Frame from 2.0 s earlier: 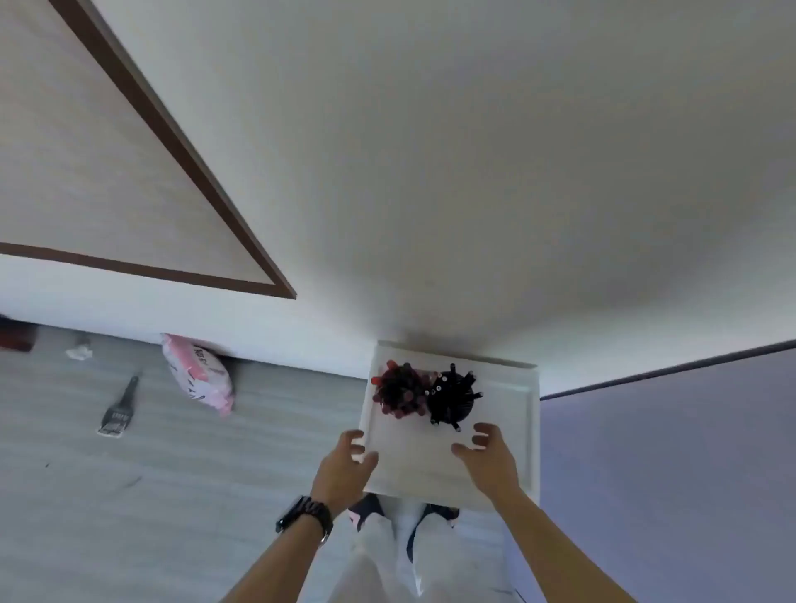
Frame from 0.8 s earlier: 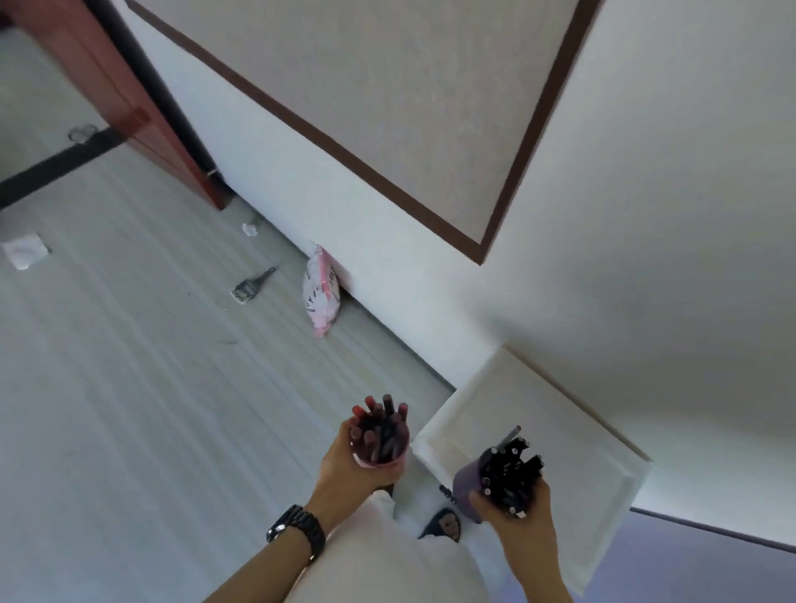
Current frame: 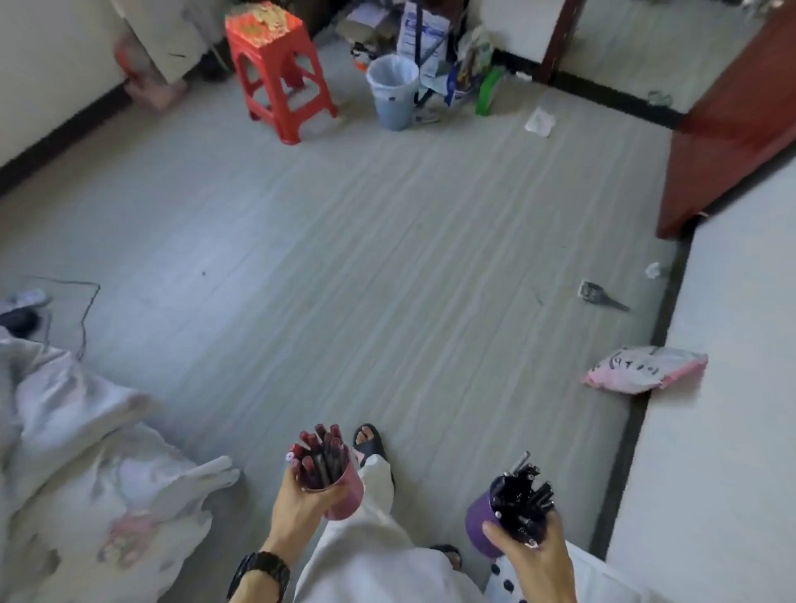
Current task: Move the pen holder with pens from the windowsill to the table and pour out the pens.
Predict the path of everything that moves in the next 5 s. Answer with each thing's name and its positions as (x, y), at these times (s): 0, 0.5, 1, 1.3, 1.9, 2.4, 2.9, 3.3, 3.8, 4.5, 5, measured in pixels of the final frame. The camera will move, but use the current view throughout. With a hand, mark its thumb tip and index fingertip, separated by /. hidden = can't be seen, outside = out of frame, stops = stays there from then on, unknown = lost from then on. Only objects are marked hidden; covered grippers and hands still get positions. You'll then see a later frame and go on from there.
pink mesh pen holder: (336, 486) (273, 382) (295, 277) (300, 213) (277, 122) (274, 80) (260, 11) outside outside outside outside
purple mesh pen holder: (500, 520) (415, 365) (410, 249) (401, 170) (375, 120) (358, 76) outside outside outside outside outside
bunch of red markers: (320, 456) (255, 364) (276, 266) (278, 207) (265, 118) (263, 78) (244, 12) outside outside outside outside
bunch of black pens: (522, 500) (434, 344) (423, 232) (413, 157) (389, 112) (373, 72) outside outside outside outside outside
left hand: (352, 495)/(327, 464) (286, 377)/(263, 371) (310, 275)/(284, 272) (310, 215)/(289, 207) (288, 126)/(274, 119) (283, 80)/(270, 79) (266, 14)/(253, 9) outside outside outside outside
right hand: (481, 536)/(517, 511) (402, 375)/(432, 354) (398, 256)/(422, 243) (391, 175)/(411, 165) (365, 123)/(386, 118) (349, 77)/(369, 76) outside outside outside outside outside

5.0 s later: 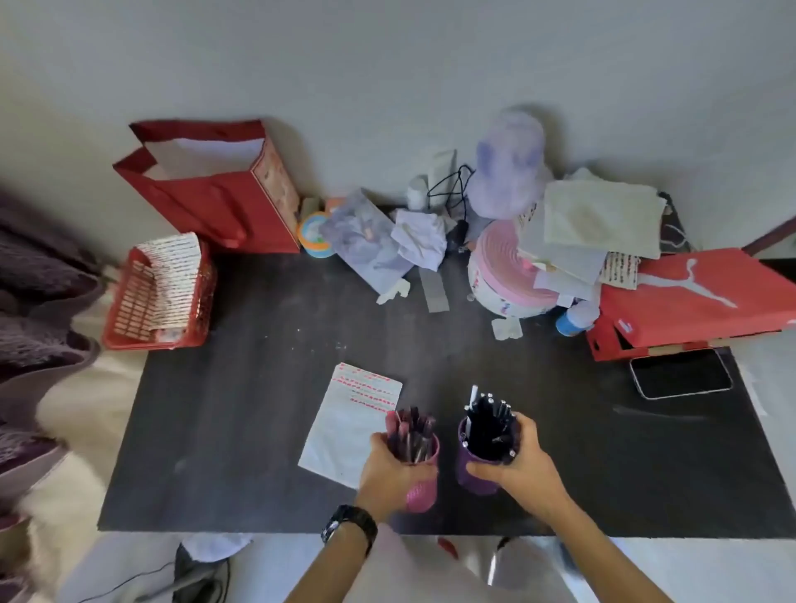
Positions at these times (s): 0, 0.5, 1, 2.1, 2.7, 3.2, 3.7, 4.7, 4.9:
pink mesh pen holder: (417, 475) (431, 428) (424, 436) (434, 460) (413, 488) (237, 405) (222, 362) (228, 367) (228, 367)
purple mesh pen holder: (485, 456) (480, 430) (484, 437) (520, 480) (508, 510) (345, 388) (288, 346) stops
bunch of red markers: (410, 435) (430, 387) (426, 362) (426, 376) (426, 376) (426, 376) (426, 376) (419, 374) (424, 367)
bunch of black pens: (489, 423) (479, 386) (471, 369) (480, 382) (480, 382) (480, 382) (480, 382) (487, 389) (485, 390)
left hand: (439, 469)/(404, 444) (453, 405)/(425, 401) (449, 407)/(422, 398) (451, 432)/(430, 429) (416, 462)/(404, 463) (259, 410)/(218, 392) (244, 371)/(186, 355) (414, 423)/(418, 363) (422, 408)/(421, 363)
right hand: (468, 471)/(502, 415) (458, 408)/(493, 396) (455, 404)/(485, 400) (511, 440)/(518, 449) (503, 489)/(498, 469) (322, 408)/(342, 361) (272, 370)/(294, 311) (415, 416)/(428, 367) (421, 407)/(432, 363)

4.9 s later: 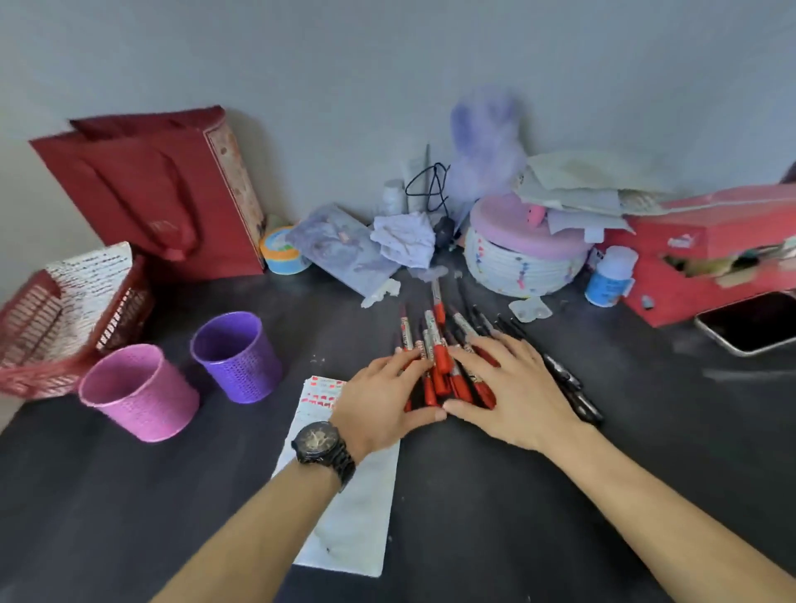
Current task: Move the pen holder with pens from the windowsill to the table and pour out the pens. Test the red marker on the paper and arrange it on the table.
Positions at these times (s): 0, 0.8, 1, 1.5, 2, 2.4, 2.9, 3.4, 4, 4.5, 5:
bunch of red markers: (438, 361) (448, 362) (453, 366) (441, 364) stops
bunch of black pens: (535, 358) (505, 332) (506, 352) (515, 361) (524, 372) stops
lined paper sheet with red marks: (342, 479) (342, 479) (342, 479) (341, 474) (403, 545) (413, 551) stops
red marker with white barrel: hidden hidden hidden (396, 370) (396, 370) (396, 370) (396, 370) (379, 363) (304, 384) (246, 460) (392, 478)
red marker with white barrel: (438, 297) (438, 297) (438, 297) (446, 308) (453, 319) (461, 324) (470, 330) stops
red marker cap: hidden hidden hidden (402, 396) (402, 396) (402, 396) (402, 396) (382, 390) (299, 428) (262, 514) (359, 539)
left hand: (448, 412)/(433, 354) (461, 364)/(454, 352) (439, 344)/(446, 335) (341, 512)/(345, 464) (392, 577)/(387, 523) (390, 469)/(388, 415) (416, 398)/(406, 340) (397, 395)/(385, 357) (291, 431)/(321, 420) (257, 524)/(261, 506) (335, 541)/(369, 527)
right hand: (446, 404)/(449, 350) (473, 379)/(477, 341) (469, 321)/(475, 311) (429, 307)/(453, 290) (466, 325)/(482, 316) (453, 310)/(476, 308) (451, 282)/(461, 273) (476, 279)/(482, 289) (447, 421)/(453, 397) (459, 576)/(454, 523) (480, 522)/(479, 489)

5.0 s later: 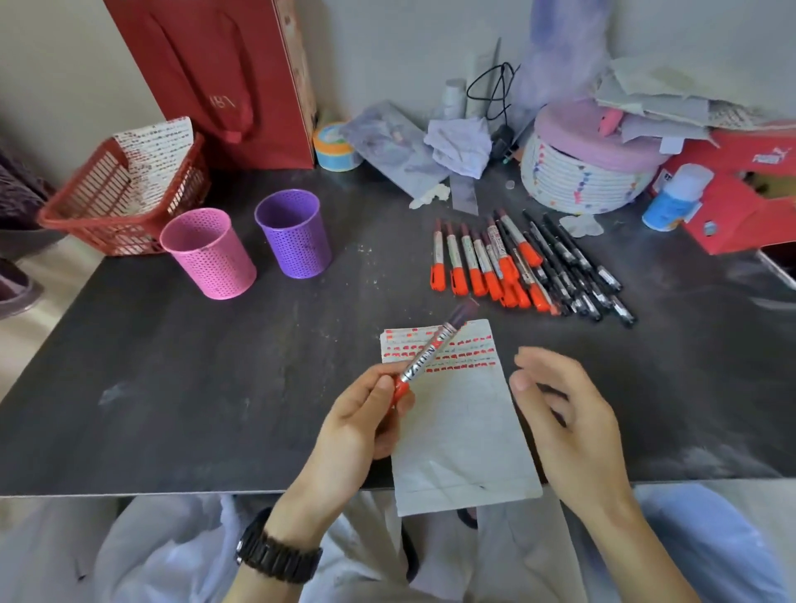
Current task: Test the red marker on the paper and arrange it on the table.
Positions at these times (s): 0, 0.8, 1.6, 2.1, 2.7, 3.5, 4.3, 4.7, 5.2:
red marker with white barrel: (429, 352) (504, 431) (535, 439) (595, 381) (567, 350) (499, 385) (476, 381) stops
red marker cap: (398, 392) hidden hidden (319, 387) (388, 383) (386, 393) (383, 386) stops
left hand: (383, 380)/(411, 376) (451, 410)/(434, 455) (462, 409)/(449, 483) (305, 354)/(309, 423) (420, 411)/(401, 355) (419, 406)/(392, 361) (408, 406)/(387, 362) (404, 406)/(387, 358) (402, 409)/(387, 354)
right hand: (515, 375)/(515, 356) (514, 400)/(509, 431) (552, 377)/(568, 446) (610, 325)/(633, 381) (575, 313)/(538, 330) (449, 350)/(455, 369) (432, 366)/(442, 390) stops

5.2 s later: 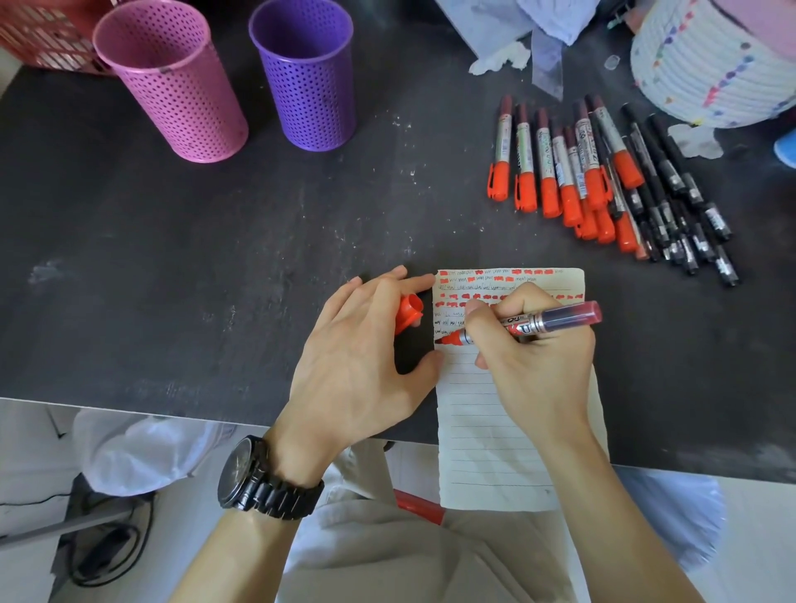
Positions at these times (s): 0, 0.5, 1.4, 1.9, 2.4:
red marker with white barrel: (520, 326) (523, 326) (599, 332) (543, 329) (539, 328)
left hand: (437, 352)/(426, 278) (439, 351)/(427, 278) (431, 326)/(414, 313) (412, 317)/(411, 293) (411, 308)/(430, 292)
right hand: (480, 303)/(485, 335) (481, 304)/(485, 334) (600, 331)/(577, 310) (563, 316)/(525, 304) (562, 315)/(524, 302)

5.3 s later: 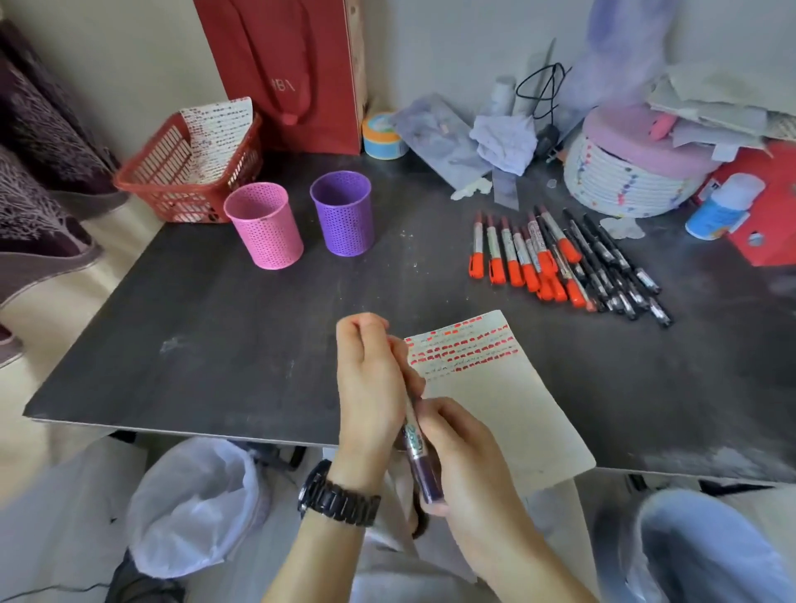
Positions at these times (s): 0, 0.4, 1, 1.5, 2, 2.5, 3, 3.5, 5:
red marker with white barrel: (412, 429) (368, 406) (315, 379) (275, 358) stops
red marker with white barrel: (478, 245) (478, 245) (478, 245) (485, 231) (454, 232) (540, 418) (543, 441) (589, 373) (497, 345)
red marker cap: (476, 266) (476, 266) (476, 266) hidden hidden hidden hidden (384, 368) (414, 347)
left hand: (376, 323)/(390, 329) (260, 320)/(272, 302) (323, 315)/(307, 288) (487, 251)/(462, 244) (429, 244)/(429, 257) (487, 426)/(488, 449) (466, 410)/(478, 467) (398, 354)/(388, 383) (460, 387)/(423, 352)
right hand: (300, 432)/(299, 469) (491, 405)/(484, 378) (491, 398)/(497, 367) (505, 392)/(511, 371) (506, 397)/(513, 362) (566, 391)/(531, 401) (541, 378)/(564, 439) (623, 330)/(599, 361) (465, 342)/(475, 362)

